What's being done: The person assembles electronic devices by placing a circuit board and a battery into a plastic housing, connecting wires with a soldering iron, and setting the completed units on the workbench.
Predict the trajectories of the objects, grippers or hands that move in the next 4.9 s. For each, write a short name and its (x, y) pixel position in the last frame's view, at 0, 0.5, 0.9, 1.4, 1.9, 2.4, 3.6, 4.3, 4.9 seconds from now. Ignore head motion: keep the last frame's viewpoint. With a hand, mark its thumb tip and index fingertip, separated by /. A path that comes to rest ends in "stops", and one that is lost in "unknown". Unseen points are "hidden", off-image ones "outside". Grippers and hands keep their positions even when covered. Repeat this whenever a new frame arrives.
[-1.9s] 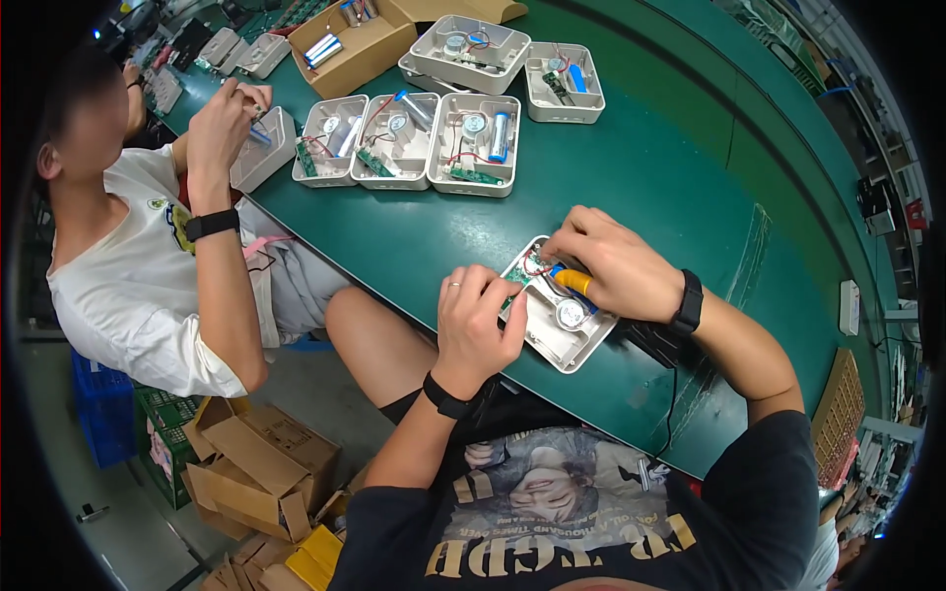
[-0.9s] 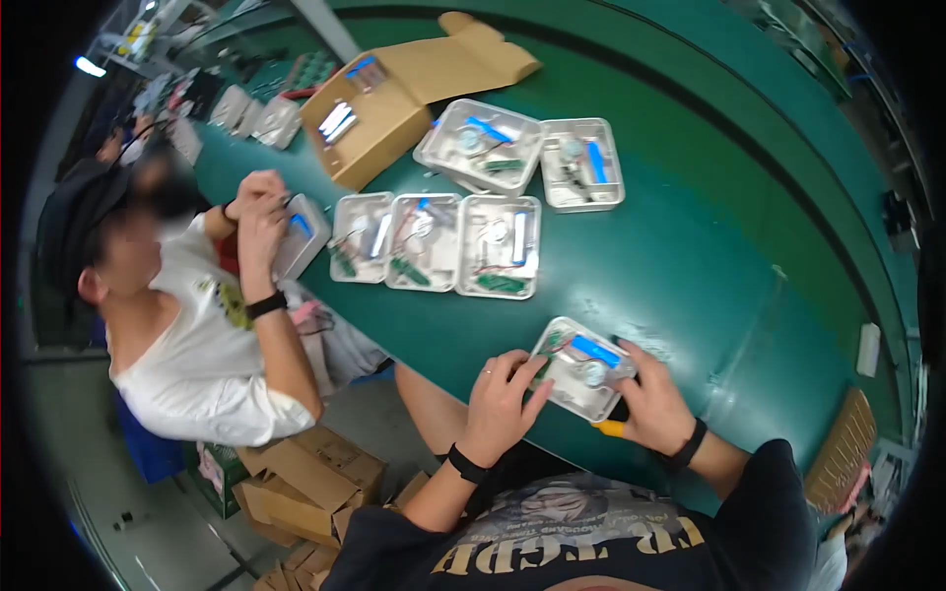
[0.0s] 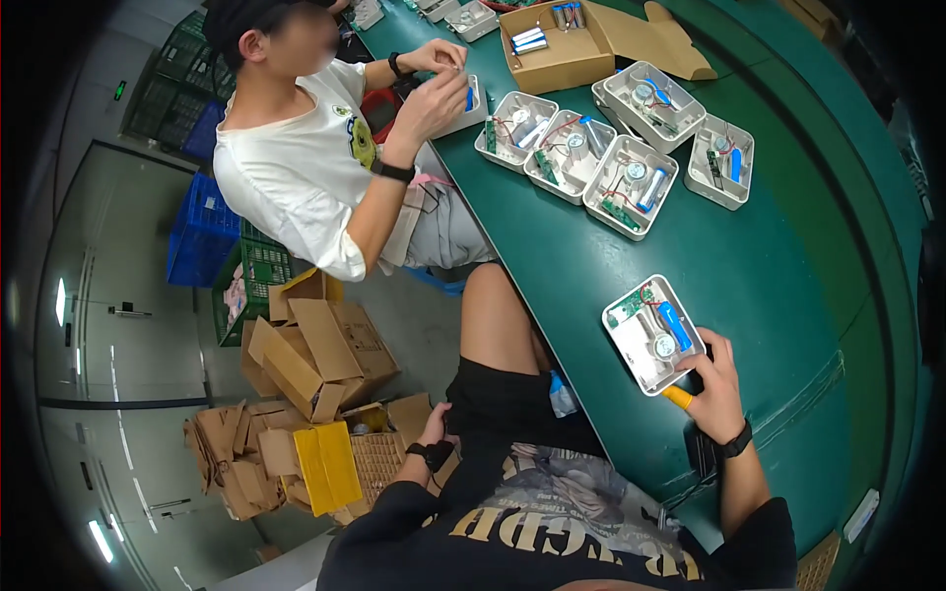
white plastic housing: (653, 335) (661, 334) (653, 340) (767, 306) (863, 319) (874, 356) stops
white plastic housing: (631, 186) (631, 186) (631, 186) (631, 186) (631, 183) (649, 313) (648, 327) (660, 333) (656, 336)
blue cylindrical battery: (652, 188) (652, 188) (652, 188) (652, 188) (652, 188) (652, 188) (659, 347) (717, 298) (729, 303)
green circuit board: (621, 216) (621, 216) (621, 216) (621, 216) (621, 216) (621, 216) (621, 216) (655, 298) (666, 307)
left hand: (447, 403)/(462, 404) (451, 397)/(466, 393) (462, 379)/(470, 388) (456, 353)/(453, 335) (614, 266)/(623, 230) (593, 344)/(600, 322) (613, 336)/(613, 311) (630, 300)/(629, 293) (628, 326)/(633, 296)
right hand: (661, 394)/(681, 370) (664, 382)/(676, 367) (674, 382)/(683, 366) (773, 376)/(778, 363) (853, 364)/(859, 349) (703, 362)/(704, 343) (634, 365)/(650, 342) (713, 300)/(705, 278) (683, 338)/(681, 319)

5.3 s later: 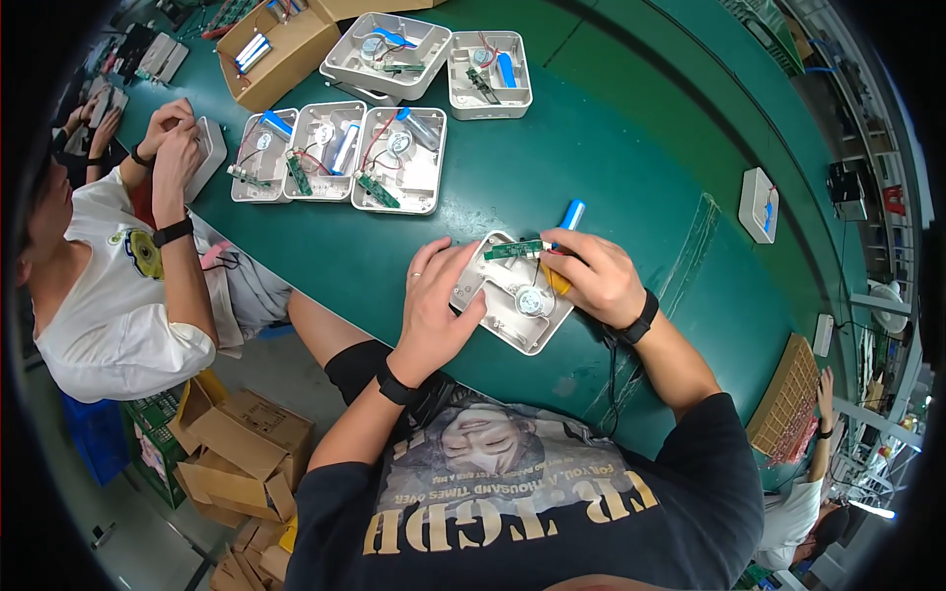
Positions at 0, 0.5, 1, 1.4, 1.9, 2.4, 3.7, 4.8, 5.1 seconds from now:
white plastic housing: (513, 293) (515, 305) (514, 311) (512, 318) (498, 308) (464, 304) (500, 293) stops
blue cylindrical battery: (571, 217) (571, 217) (571, 217) (571, 217) (542, 228) (484, 227) stops
green circuit board: (514, 250) (489, 274) (490, 272) (487, 274) (470, 271) (436, 263) (465, 267) (456, 275) (462, 267)
left hand: (477, 294)/(473, 244) (482, 294)/(475, 254) (480, 296)/(481, 277) (475, 299)/(477, 285) (459, 297)/(462, 285) (430, 294)/(431, 278) (452, 293)/(451, 280) (458, 293)/(456, 280) (452, 298)/(452, 287)
right hand: (550, 272)/(547, 258) (524, 273)/(520, 259) (520, 280)/(517, 270) (521, 281)/(517, 272) (546, 256)/(533, 248) (508, 328)/(488, 305) (505, 316)/(498, 277) (523, 324)/(515, 286) (533, 310)/(520, 279)

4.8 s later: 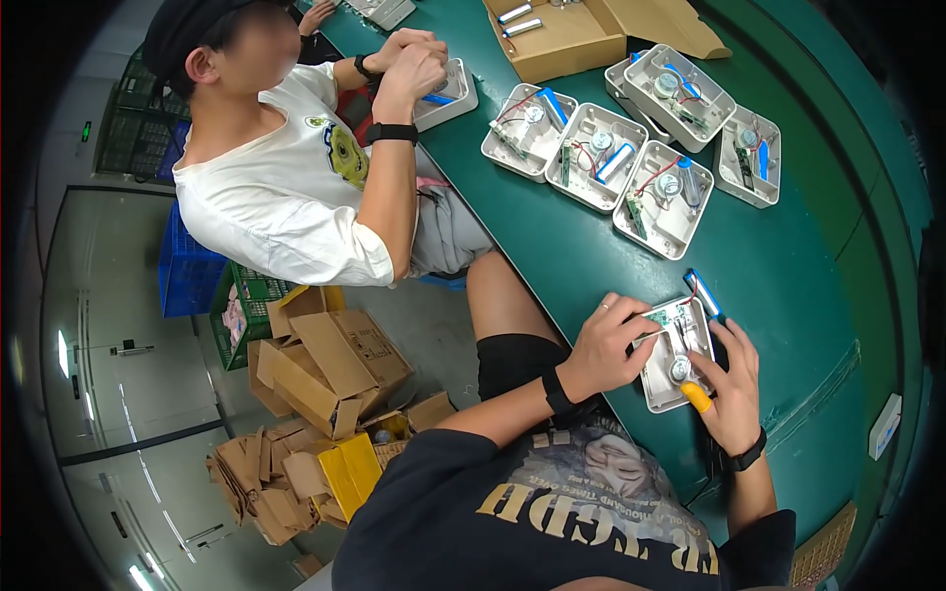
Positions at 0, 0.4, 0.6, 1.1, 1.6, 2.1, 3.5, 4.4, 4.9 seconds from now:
white plastic housing: (676, 353) (729, 335) (773, 350) (768, 351) (760, 340) (747, 318) (665, 270) (699, 337) (869, 271)
white plastic housing: (664, 199) (664, 199) (664, 199) (664, 199) (664, 199) (664, 199) (664, 199) (664, 199) (651, 224)
blue cylindrical battery: (704, 294) (704, 294) (704, 294) (725, 316) (702, 347) (709, 336) hidden (890, 273) (890, 273)
green circuit board: (655, 321) (663, 316) (656, 317) (652, 320) (657, 322) (660, 321) (632, 306) (697, 310) hidden
left hand: (647, 336)/(653, 325) (640, 338)/(646, 329) (637, 340)/(641, 329) (632, 340)/(635, 333) (636, 343)/(640, 335) (639, 341)/(641, 332) (614, 324)/(617, 313) (626, 302)/(632, 256) (612, 299)/(628, 265)
right hand: (683, 388)/(693, 354) (702, 382)/(706, 350) (724, 308)/(718, 282) (715, 335)/(703, 292) (682, 362)/(679, 329) (677, 352)/(679, 332) (661, 334)/(657, 307) (731, 382)/(722, 376) (876, 319)/(869, 311)

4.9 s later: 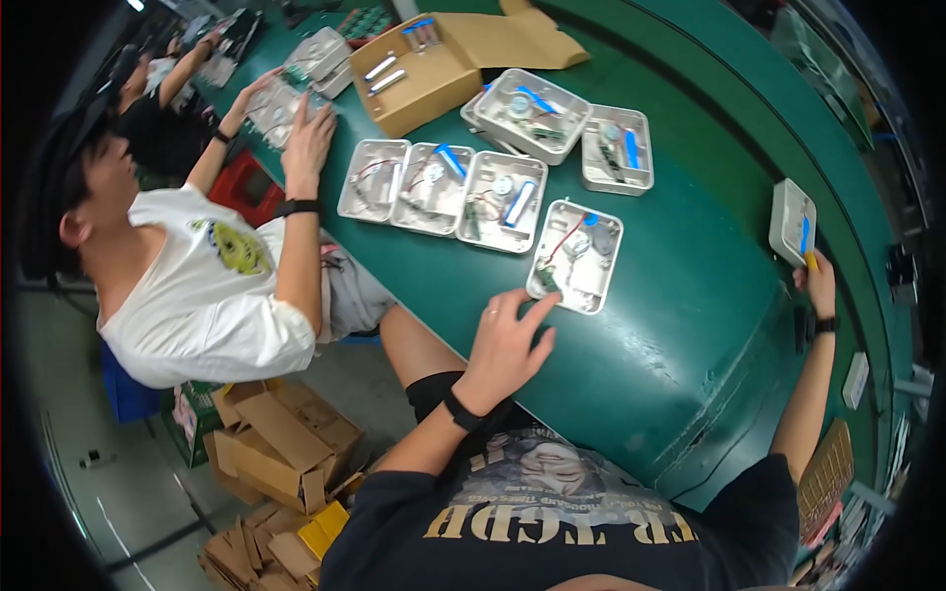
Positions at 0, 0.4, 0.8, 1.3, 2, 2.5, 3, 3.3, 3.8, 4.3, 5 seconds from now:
white plastic housing: (792, 223) (810, 240) (811, 280) stops
white plastic housing: (575, 257) (599, 311) (587, 313) (587, 321) (606, 312) (597, 337) (597, 333) (591, 338) (590, 345) (586, 350) (588, 357)
blue cylindrical battery: (599, 235) (599, 235) (615, 294) (619, 334) (669, 282) (661, 304) hidden hidden hidden hidden hidden
green circuit board: (548, 281) (548, 281) (547, 329) (556, 312) (598, 295) (603, 311) (593, 312) (586, 310) (593, 307) (581, 314) (578, 320)
left hand: (554, 331)/(561, 297) (548, 342)/(549, 321) (563, 330)/(553, 318) (566, 324)/(556, 314) (592, 299)/(583, 297) (598, 311)/(588, 307) (593, 312)/(581, 320) (581, 321)/(567, 297) (560, 342)/(560, 297) (560, 343)/(560, 308) (554, 336)/(554, 324)
right hand: (810, 258)/(800, 253) (814, 271)/(813, 260) (634, 316)/(626, 285) (626, 331)/(609, 307) (663, 279)/(647, 264) (659, 299)/(635, 289) (620, 326)/(606, 312) (620, 324)/(612, 312) (625, 317)/(624, 310) (605, 327)/(603, 317) (602, 337)/(595, 320)

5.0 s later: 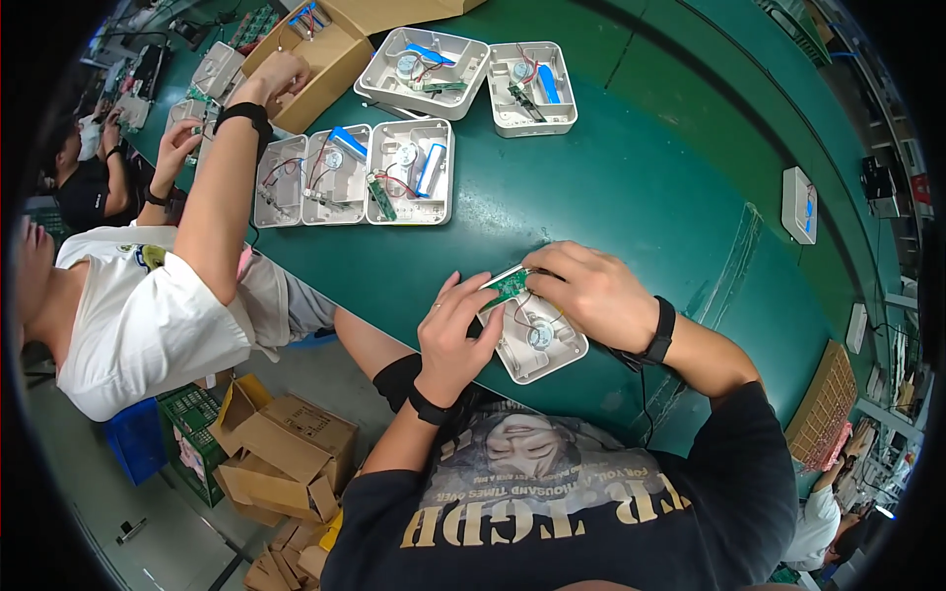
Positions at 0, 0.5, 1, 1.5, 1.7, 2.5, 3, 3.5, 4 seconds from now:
blue cylindrical battery: hidden hidden hidden (555, 266) (572, 266) (579, 261) (579, 261) (559, 264) (539, 296)
right hand: (548, 298)/(536, 281) (546, 290)/(534, 279) (551, 291)/(537, 279) (574, 276)/(556, 251) (564, 305)/(553, 276) (544, 337)/(533, 313) (541, 339)/(532, 310) (565, 268)/(547, 242) (549, 301)/(525, 274)

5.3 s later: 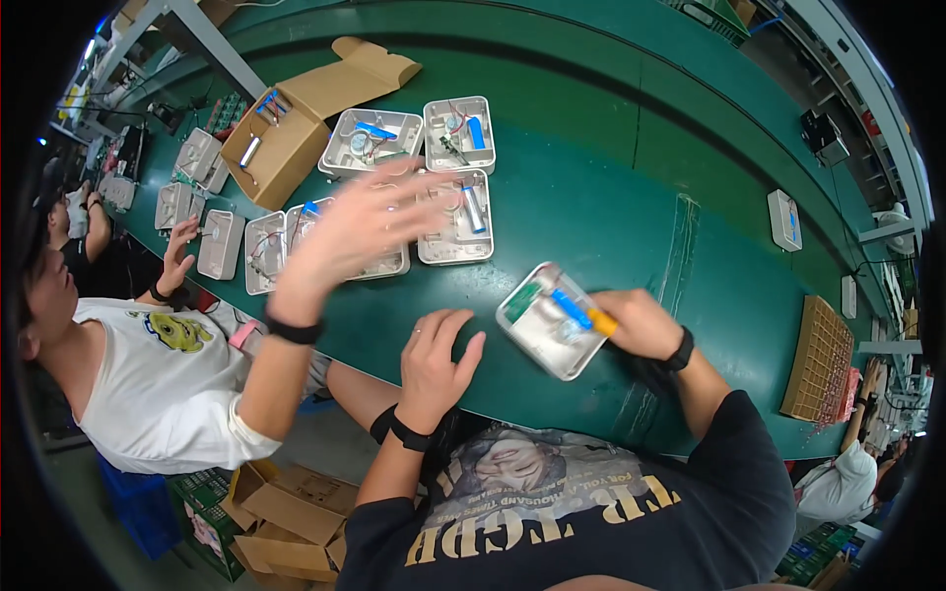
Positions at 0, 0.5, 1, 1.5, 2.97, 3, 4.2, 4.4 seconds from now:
white plastic housing: (554, 321) (670, 152) (683, 170) stops
white plastic housing: (455, 216) (470, 261) (480, 298) (476, 295) (480, 317) (481, 317) (498, 349) (498, 348)
blue cylindrical battery: (473, 208) (473, 208) (473, 208) (491, 278) hidden hidden (541, 264) (541, 264)
green circuit board: (347, 258) (347, 258) (347, 258) (347, 258) (470, 276) (469, 276) (473, 319) (473, 318)
left hand: (477, 335)/(468, 309) (473, 333)/(466, 299) (485, 364)/(491, 335) (492, 363)/(499, 331) (453, 322)/(426, 294) (457, 334)/(428, 302) (471, 338)/(464, 329) (470, 337)/(464, 330)
right hand: (593, 317)/(585, 303) (691, 168)/(689, 165) (512, 303)/(513, 279) (499, 289)/(506, 267) (505, 288)/(492, 276) (506, 287)/(494, 276) (509, 322)/(501, 309) (511, 320)/(503, 309)

